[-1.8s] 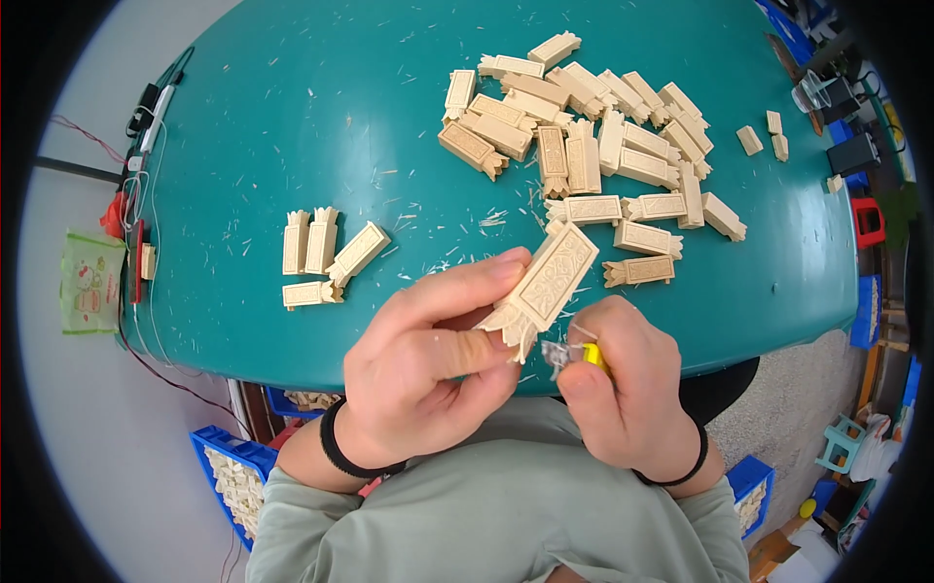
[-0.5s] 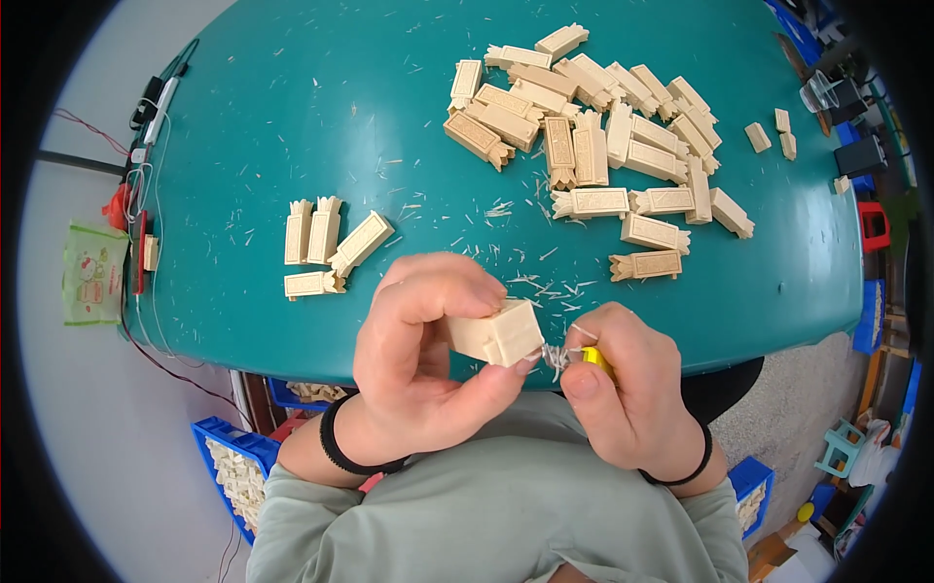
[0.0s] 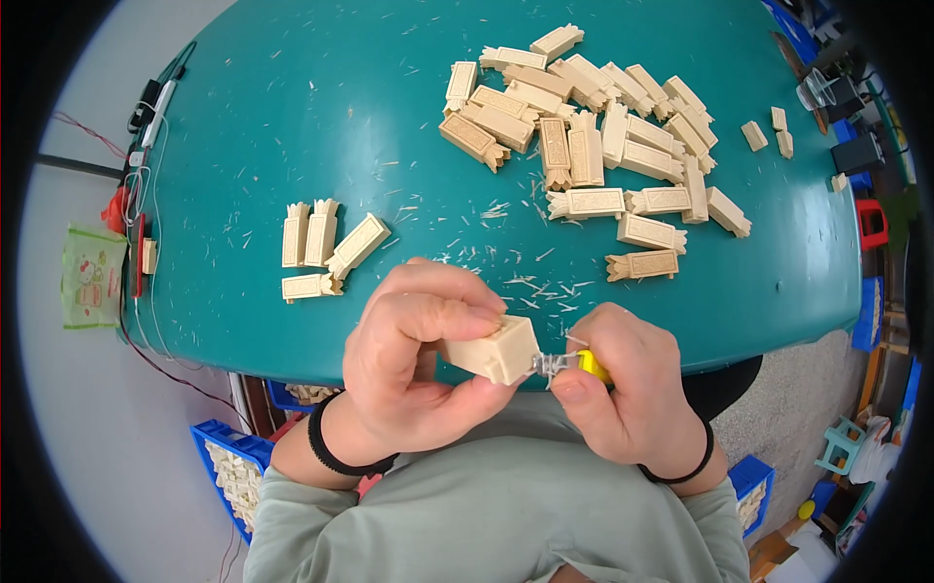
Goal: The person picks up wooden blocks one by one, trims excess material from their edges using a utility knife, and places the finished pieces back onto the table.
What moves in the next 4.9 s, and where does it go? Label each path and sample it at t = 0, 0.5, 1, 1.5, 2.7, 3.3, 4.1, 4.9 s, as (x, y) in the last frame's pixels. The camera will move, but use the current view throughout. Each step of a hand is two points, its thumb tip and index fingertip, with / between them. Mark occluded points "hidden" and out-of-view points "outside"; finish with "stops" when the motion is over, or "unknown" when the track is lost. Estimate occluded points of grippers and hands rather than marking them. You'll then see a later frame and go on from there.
yellow utility knife: (584, 360) (600, 319) (593, 367) (591, 374) (594, 333) (576, 367) (585, 343) (638, 320)
pale carved wooden block: (489, 348) (518, 383) (509, 371) (500, 368) (468, 373) (486, 363) (496, 343) (521, 340)
left hand: (512, 372)/(480, 318) (533, 419)/(534, 362) (530, 407)/(520, 344) (524, 407)/(518, 343) (528, 387)/(500, 323) (509, 393)/(493, 323) (505, 363)/(494, 321) (523, 370)/(516, 310)
right hand: (536, 385)/(579, 361) (559, 344)/(602, 338) (549, 387)/(595, 362) (547, 402)/(595, 371) (573, 345)/(578, 340) (542, 391)/(564, 363) (559, 362)/(570, 358) (567, 335)/(567, 309)

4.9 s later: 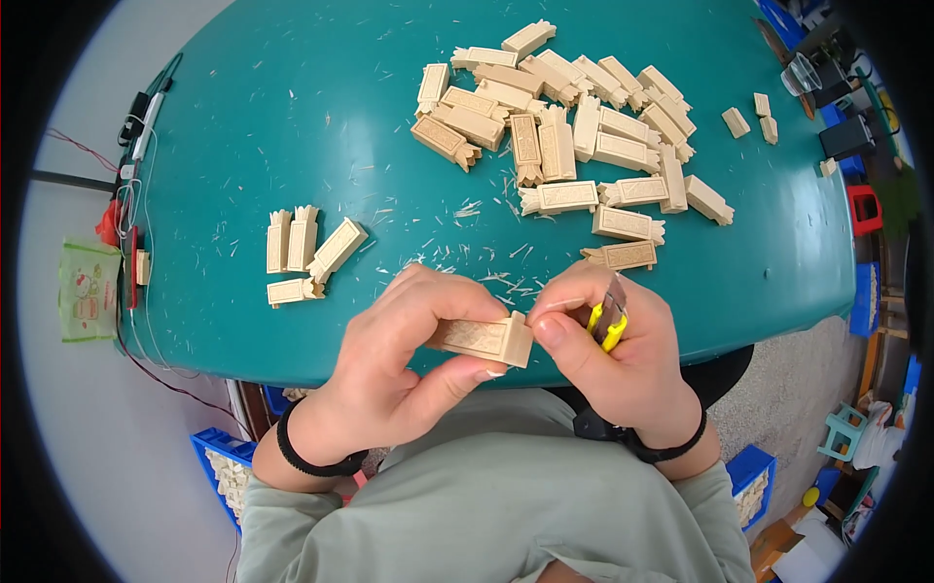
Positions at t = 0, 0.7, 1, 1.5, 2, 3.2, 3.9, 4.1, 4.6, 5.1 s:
yellow utility knife: (610, 315) (604, 282) (625, 284) (632, 296) (610, 327) (557, 344) (602, 342) (632, 300) (624, 323) (560, 359)
pale carved wooden block: (482, 338) (470, 271) (431, 256) (382, 237) stops
tan carved wooden block: (445, 141) (445, 141) (445, 141) (394, 128) (499, 333) (515, 266) (519, 284) (541, 315) (533, 303) (461, 333)
left hand: (495, 369)/(484, 309) (476, 291)/(469, 249) (392, 210)/(402, 181) (392, 148)/(395, 115) (496, 344)/(470, 273) (492, 331)/(477, 318) (484, 340)/(468, 334) (503, 369)/(486, 350) (474, 321)/(466, 260) (491, 366)/(455, 299)
right hand: (538, 332)/(537, 306) (546, 304)/(558, 296) (561, 308)/(581, 310) (569, 316)/(586, 316) (531, 364)/(552, 300) (510, 366)/(547, 348) (560, 362)/(568, 336) (588, 297)/(575, 292) (549, 327)/(580, 284) (519, 385)/(546, 356)

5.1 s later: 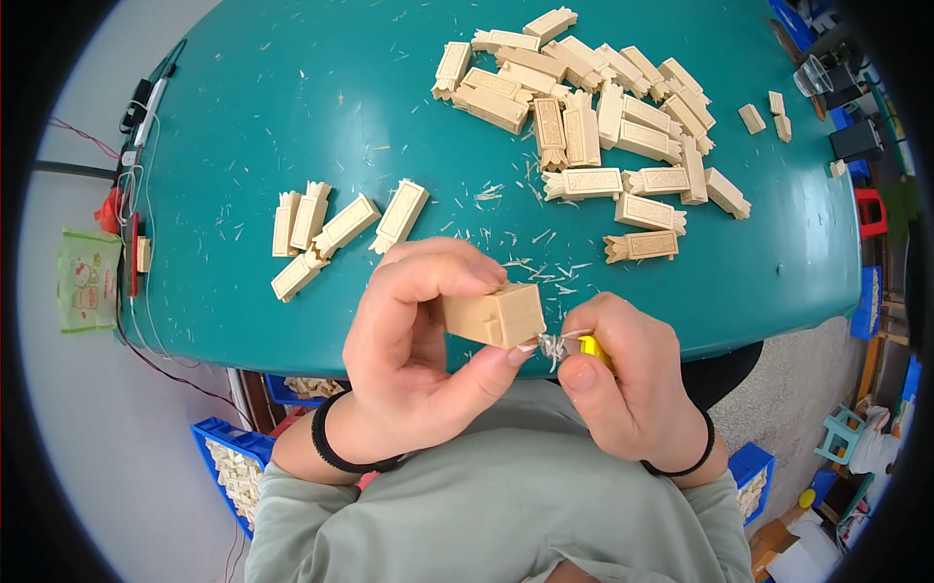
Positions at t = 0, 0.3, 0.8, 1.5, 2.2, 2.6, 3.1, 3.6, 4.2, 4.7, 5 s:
yellow utility knife: (587, 345) (584, 345) (585, 343) (600, 277) (581, 349) (576, 350) (593, 325) (577, 333) (627, 291) (675, 285) (709, 285)
tan carved wooden block: (493, 315) (485, 321) (495, 329) (522, 412) (478, 324) (482, 332) (493, 320) (501, 324) (506, 293) hidden hidden
pale carved wooden block: (581, 133) (581, 133) (581, 133) (581, 133) (581, 133) (581, 133) (581, 133) (581, 133) (581, 133) (581, 133) (590, 151)
left hand: (517, 352)/(485, 280) (517, 353)/(474, 291) (517, 361)/(484, 300) (523, 419)/(520, 359) (502, 356)/(485, 291) (510, 378)/(487, 303) (506, 363)/(502, 303) (492, 340)/(495, 315) (507, 322)/(498, 268) (426, 227)/(433, 186) (583, 153)/(589, 127)
right hand: (547, 372)/(570, 343) (538, 374)/(574, 347) (536, 366)/(581, 345) (551, 322)/(591, 316) (541, 376)/(569, 348) (535, 380)/(570, 345) (559, 346)/(585, 335) (547, 350)/(570, 349) (580, 315)/(584, 298) (628, 300)/(632, 286) (663, 290)/(665, 286)

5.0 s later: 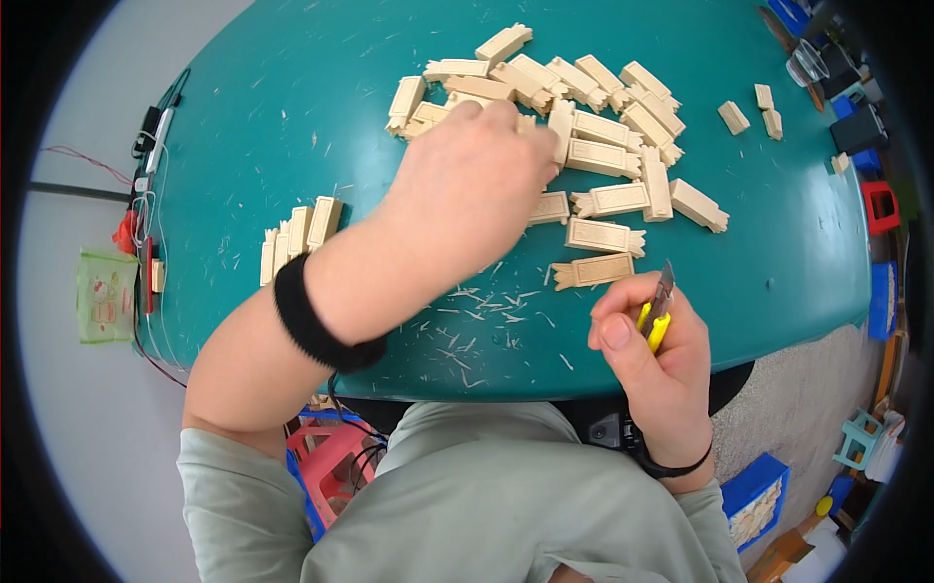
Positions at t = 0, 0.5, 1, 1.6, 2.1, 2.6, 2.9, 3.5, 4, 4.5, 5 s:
yellow utility knife: (655, 316) (647, 320) (581, 376) (491, 385) (500, 379) (518, 368) (597, 339) (533, 375) (516, 382) (521, 382) (529, 364)
pale carved wooden block: (526, 178) (529, 225) (462, 340) (446, 304) (454, 302) (460, 307) (485, 346) (423, 352) (406, 361) (412, 367) (425, 382)
left hand: (533, 178)/(537, 150) (518, 235)/(517, 147) (440, 383)/(419, 306) (415, 360)/(402, 340) (437, 369)/(413, 355) (437, 363)/(412, 356) (451, 385)/(430, 365) (455, 381)/(428, 321) (454, 376)/(396, 331) (453, 389)/(400, 339) (460, 413)/(427, 360)
right hand: (598, 322)/(606, 317) (581, 329)/(592, 305) (491, 383)/(514, 330) (444, 405)/(482, 370) (446, 394)/(493, 373) (468, 382)/(513, 362) (519, 343)/(531, 314) (489, 399)/(515, 361) (470, 400)/(510, 379) (473, 400)/(520, 383) (484, 373)/(533, 363)

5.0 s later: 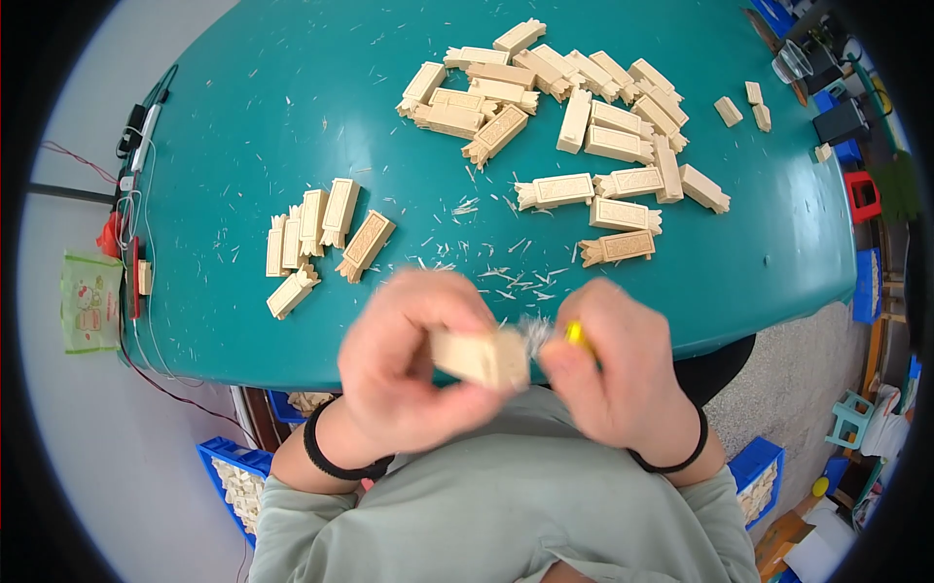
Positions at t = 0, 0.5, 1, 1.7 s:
yellow utility knife: (574, 334) (579, 358) (590, 290) (593, 304)
pale carved wooden block: (480, 357) (484, 357) (496, 412) (484, 349)
left hand: (510, 390)/(484, 332) (510, 398)/(489, 327) (512, 428)/(497, 360) (523, 383)/(492, 306)
right hand: (531, 347)/(574, 334) (536, 384)/(574, 357) (540, 340)/(579, 323) (549, 325)/(563, 317)

